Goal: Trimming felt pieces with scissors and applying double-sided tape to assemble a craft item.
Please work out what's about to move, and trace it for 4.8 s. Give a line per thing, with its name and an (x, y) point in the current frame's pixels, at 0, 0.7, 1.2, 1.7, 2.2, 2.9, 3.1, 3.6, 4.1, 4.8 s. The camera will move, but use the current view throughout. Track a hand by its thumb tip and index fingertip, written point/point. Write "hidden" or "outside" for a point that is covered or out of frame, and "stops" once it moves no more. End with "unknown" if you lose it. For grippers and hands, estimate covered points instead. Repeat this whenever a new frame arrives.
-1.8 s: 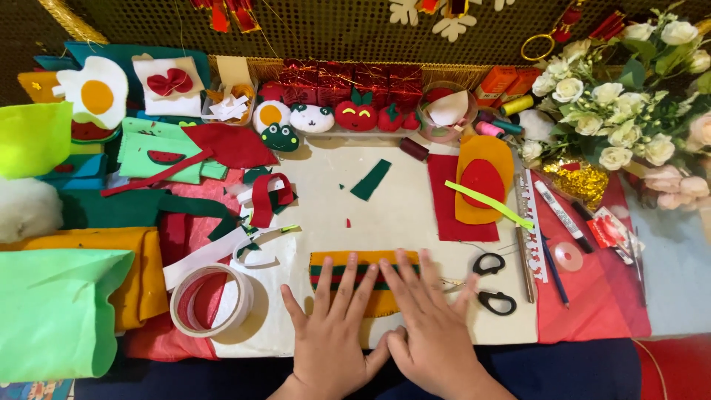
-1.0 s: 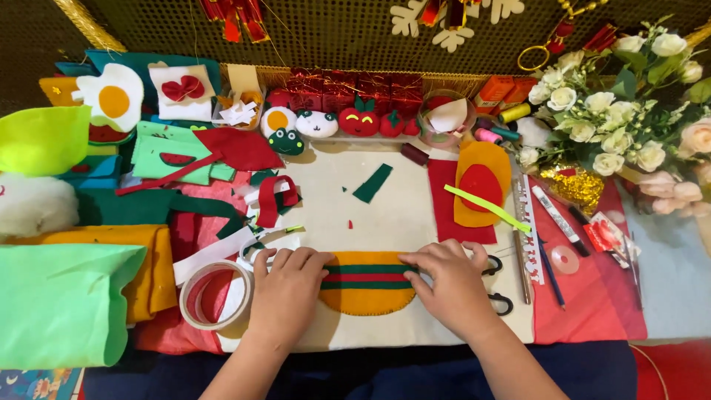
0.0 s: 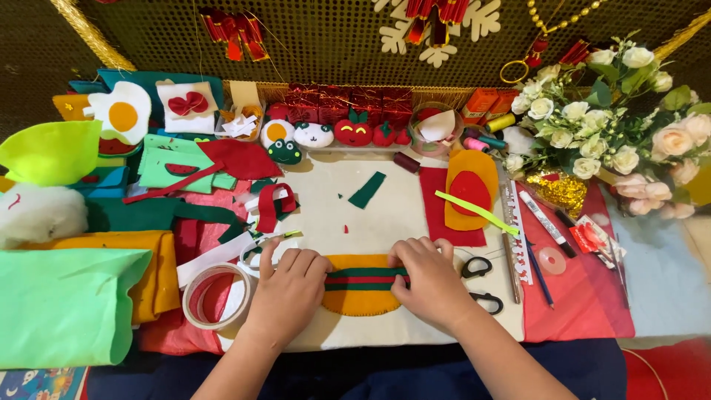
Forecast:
long dark green felt strip: (364, 272) (360, 297) (365, 277) (358, 308) (363, 320) (364, 318) (365, 319) (371, 322) stops
striped orange felt pouch: (363, 284) (363, 284) (353, 267) stops
white double-sided tape roll: (219, 297) (219, 297) (219, 297) (219, 297) (219, 297) (219, 297) (219, 297) (219, 297) (264, 330) outside
black-handled scissors: (474, 283) (474, 283) (474, 283) (474, 283) (474, 283) (474, 283) (474, 283) (474, 283) (472, 287) (507, 338)
left hand: (318, 269)/(323, 270) (314, 306)/(323, 307) (314, 277)/(320, 283) (321, 326)/(326, 326) (319, 325)/(324, 330) (356, 376)/(356, 318) (353, 377)/(360, 322) (276, 330)/(246, 297) (246, 388)/(238, 354) outside
right hand: (398, 276)/(389, 267) (408, 299)/(393, 280) (401, 269)/(399, 271) (375, 287)/(367, 277) (410, 326)/(398, 318) (392, 380)/(382, 316) (397, 380)/(384, 321) (449, 338)/(452, 296) (489, 310)/(479, 268) (477, 356)/(514, 331)

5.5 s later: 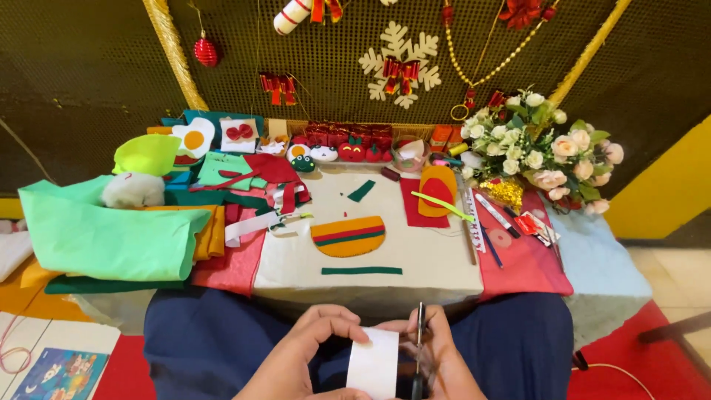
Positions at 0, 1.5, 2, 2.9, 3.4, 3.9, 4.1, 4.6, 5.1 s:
black-handled scissors: (420, 353) (489, 316) (582, 324) (424, 331) (428, 329) (427, 329) (419, 332) stops
left hand: (368, 389)/(366, 343) (363, 369)/(355, 316) (376, 364)/(374, 329) (367, 366)/(358, 336) (368, 365)/(359, 336) (368, 366)/(360, 335) (369, 366)/(361, 335) (369, 365)/(362, 336) (379, 320)/(374, 326)
right hand: (404, 356)/(411, 331) (506, 349)/(509, 312) (572, 356)/(596, 332) (436, 361)/(464, 331) (443, 354)/(469, 326) (443, 362)/(466, 327) (435, 364)/(459, 327) stops

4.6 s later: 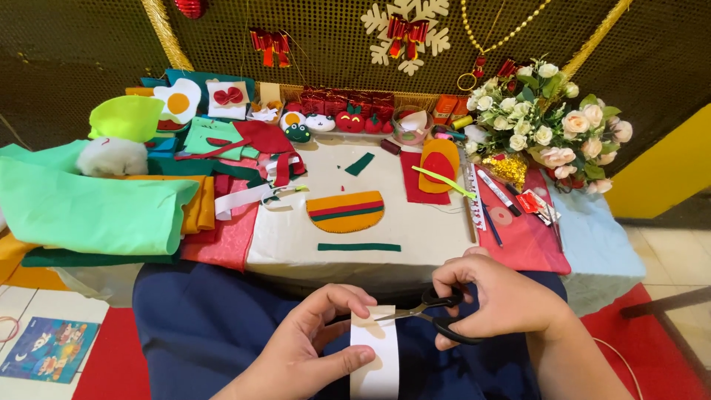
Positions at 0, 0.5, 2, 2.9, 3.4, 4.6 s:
black-handled scissors: (423, 312) (420, 316) (411, 329) stops
left hand: (371, 350)/(363, 320) (382, 303)/(376, 308) (372, 319)/(369, 322) stops
right hand: (438, 346)/(464, 307) (438, 348)/(461, 309) (427, 359)/(459, 327) (422, 363)/(462, 333) (424, 359)/(464, 329) (417, 360)/(459, 335)

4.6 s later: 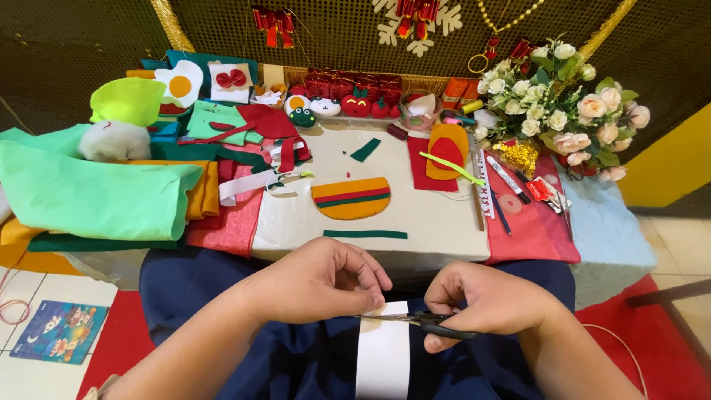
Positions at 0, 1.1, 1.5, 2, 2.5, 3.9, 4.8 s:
white double-sided tape roll: (382, 354) (439, 219) (443, 210) stops
black-handled scissors: (417, 319) (448, 205) (404, 212) (380, 224) (366, 227) (352, 222) (408, 223)
small white tape piece: hidden (372, 209) (367, 205) (346, 217) (334, 216) (334, 214) (332, 206)
left hand: (381, 305)/(380, 311) (359, 230)/(366, 222) (352, 229)/(362, 216) (318, 216)/(317, 210) (321, 230)/(319, 224) (325, 224)/(318, 224) (349, 243)/(347, 217)
right hand: (425, 348)/(467, 324) (428, 221)/(460, 194) (381, 221)/(407, 205) (359, 231)/(387, 222) (346, 233)/(374, 224) (344, 233)/(363, 217) (384, 229)/(412, 214)

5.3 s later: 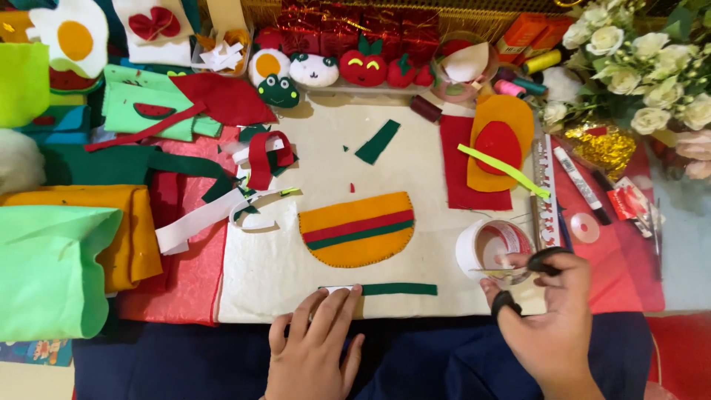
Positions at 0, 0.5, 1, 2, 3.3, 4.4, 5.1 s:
long dark green felt strip: (378, 289) (380, 284) (380, 294) (380, 319) stops
white double-sided tape roll: (494, 251) (485, 265) (443, 349) outside outside outside outside
black-handled scissors: (515, 278) (573, 307) outside outside outside outside outside
small white tape piece: (338, 289) (347, 294) (344, 301) (336, 315) stops
left hand: (359, 333)/(356, 286) (357, 337)/(348, 285) outside/(451, 367) outside outside outside outside
right hand: (487, 286)/(538, 265) (521, 312)/(570, 290) outside/(523, 363) outside outside outside outside

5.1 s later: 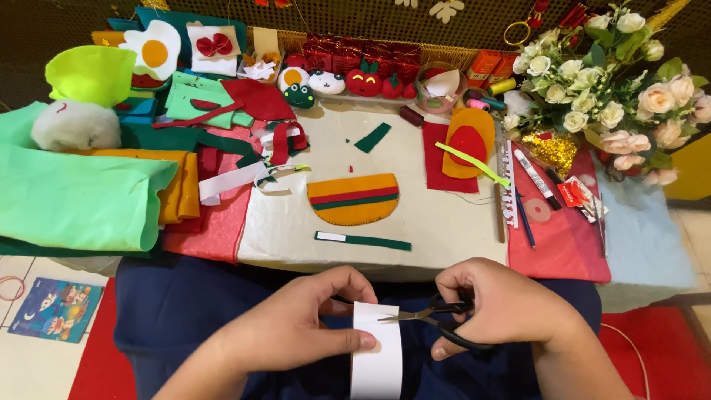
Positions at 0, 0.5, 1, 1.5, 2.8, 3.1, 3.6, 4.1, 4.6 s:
white double-sided tape roll: (375, 353) (376, 358) (374, 355) (373, 355) (375, 366) stops
black-handled scissors: (431, 317) (428, 321) (427, 319) (428, 318) (420, 331) stops
left hand: (375, 340)/(371, 311) (366, 312)/(371, 316) (369, 307)/(370, 312) (374, 307)/(370, 313) (376, 326)/(361, 328) (376, 326)/(364, 328) (375, 326)/(360, 327) (376, 324)/(362, 324) (374, 320)/(363, 328)
right hand: (433, 355)/(469, 310) (435, 360)/(469, 313) (435, 359)/(470, 311) (436, 358)/(470, 308) (427, 375)/(456, 322) (427, 373)/(458, 324) (426, 375)/(460, 323) (425, 374)/(458, 320) (436, 374)/(463, 320)

